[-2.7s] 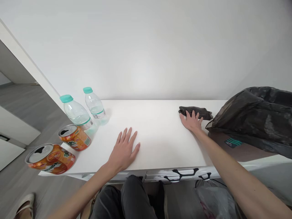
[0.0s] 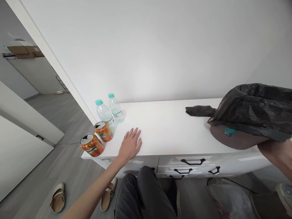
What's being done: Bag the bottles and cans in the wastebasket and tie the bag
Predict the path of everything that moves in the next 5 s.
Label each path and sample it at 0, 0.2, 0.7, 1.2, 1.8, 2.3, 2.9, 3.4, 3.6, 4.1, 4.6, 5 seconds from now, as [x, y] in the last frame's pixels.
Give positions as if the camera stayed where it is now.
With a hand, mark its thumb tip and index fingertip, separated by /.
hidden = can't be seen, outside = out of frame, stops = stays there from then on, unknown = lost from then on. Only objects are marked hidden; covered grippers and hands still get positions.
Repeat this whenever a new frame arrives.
clear bottle with teal cap: [116, 109] [116, 109] [116, 109] [116, 109] [121, 107] [159, 64] [157, 98] [153, 98] stops
left hand: [140, 139]/[141, 131] [139, 139]/[140, 131] [139, 139]/[140, 131] [126, 110]/[126, 102] [123, 99]/[125, 93] [165, 32]/[160, 14] [160, 91]/[159, 89] [161, 95]/[160, 92] [158, 88]/[154, 86] [139, 98]/[140, 97] [104, 101]/[102, 99] [104, 102]/[98, 98]

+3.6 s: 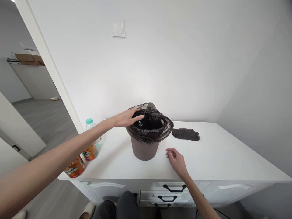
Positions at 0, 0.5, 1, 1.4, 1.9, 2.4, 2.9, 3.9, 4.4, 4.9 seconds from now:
clear bottle with teal cap: [94, 134] [94, 134] [94, 134] [93, 136] [144, 108] [153, 122] [150, 124] stops
orange soda can: [75, 167] [75, 167] [75, 167] [75, 167] [75, 167] [75, 167] [75, 167] [75, 167] [107, 142] [138, 116]
left hand: [144, 118]/[143, 113] [126, 126]/[130, 122] [97, 122]/[96, 119] [96, 123]/[92, 118] [150, 88]/[141, 85] [157, 120]/[154, 114] [104, 133]/[100, 127] [139, 122]/[137, 111] unknown
right hand: [169, 151]/[166, 152] [163, 134]/[157, 130] [167, 118]/[159, 116] [165, 142]/[162, 137] [171, 156]/[171, 148] stops

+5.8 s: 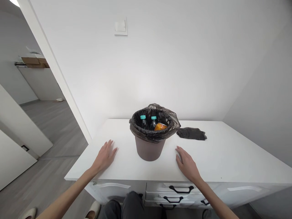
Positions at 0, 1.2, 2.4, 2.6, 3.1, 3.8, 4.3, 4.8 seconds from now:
translucent black bin liner: [154, 124] [154, 124] [154, 124] [154, 124] [154, 124] [150, 134] [151, 123] [150, 132]
left hand: [116, 148]/[113, 142] [117, 154]/[116, 145] [117, 154]/[116, 145] [117, 154]/[116, 146] [125, 127]/[128, 126] [124, 121]/[121, 120] [108, 112]/[100, 103] [100, 131]/[100, 126]
right hand: [178, 156]/[175, 150] [178, 156]/[175, 150] [178, 156]/[175, 150] [178, 156]/[175, 150] [173, 136]/[170, 135] [175, 117]/[169, 123] [196, 112]/[204, 117] [205, 143]/[212, 149]

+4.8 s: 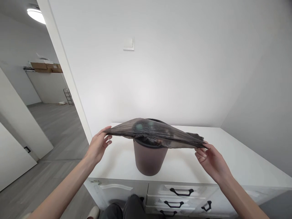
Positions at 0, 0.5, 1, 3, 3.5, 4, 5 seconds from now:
translucent black bin liner: [154, 133] [153, 133] [153, 124] [178, 132] outside outside outside
left hand: [111, 131]/[111, 127] [123, 152]/[126, 135] [134, 110]/[140, 108] outside [188, 182]/[169, 216] outside/[192, 215] [164, 213]/outside
right hand: [202, 143]/[208, 148] [184, 158]/[178, 146] [173, 115]/[170, 114] outside outside/[160, 196] unknown

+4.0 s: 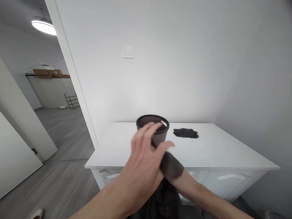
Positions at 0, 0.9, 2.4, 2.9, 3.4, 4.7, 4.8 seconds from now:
translucent black bin liner: [162, 200] [166, 190] [155, 192] [165, 199] [202, 141] [205, 139] [204, 138]
left hand: [154, 166]/[170, 156] [157, 167]/[161, 177] [137, 150]/[142, 160] [158, 162]/[167, 166] [126, 141]/[124, 141] [130, 144]/[128, 145] [131, 144]/[128, 145]

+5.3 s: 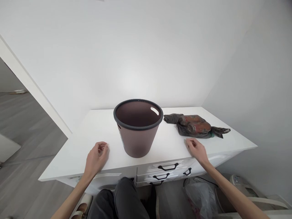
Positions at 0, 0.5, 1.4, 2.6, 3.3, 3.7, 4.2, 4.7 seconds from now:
folded black trash bag: [174, 119] [174, 119] [174, 119] [173, 119] [174, 119] [169, 121] [161, 138] [167, 185]
left hand: [108, 146]/[106, 146] [110, 147]/[109, 147] [133, 162]/[119, 157] [123, 151]/[121, 155] [123, 152]/[121, 156] [122, 152]/[122, 157] [123, 154]/[122, 159] [150, 193]/[151, 187]
right hand: [188, 140]/[189, 143] [171, 140]/[172, 143] [171, 139]/[172, 142] [163, 126]/[164, 125] [164, 126]/[164, 125] [162, 131]/[158, 127] [161, 160]/[155, 153] [193, 189]/[182, 182]

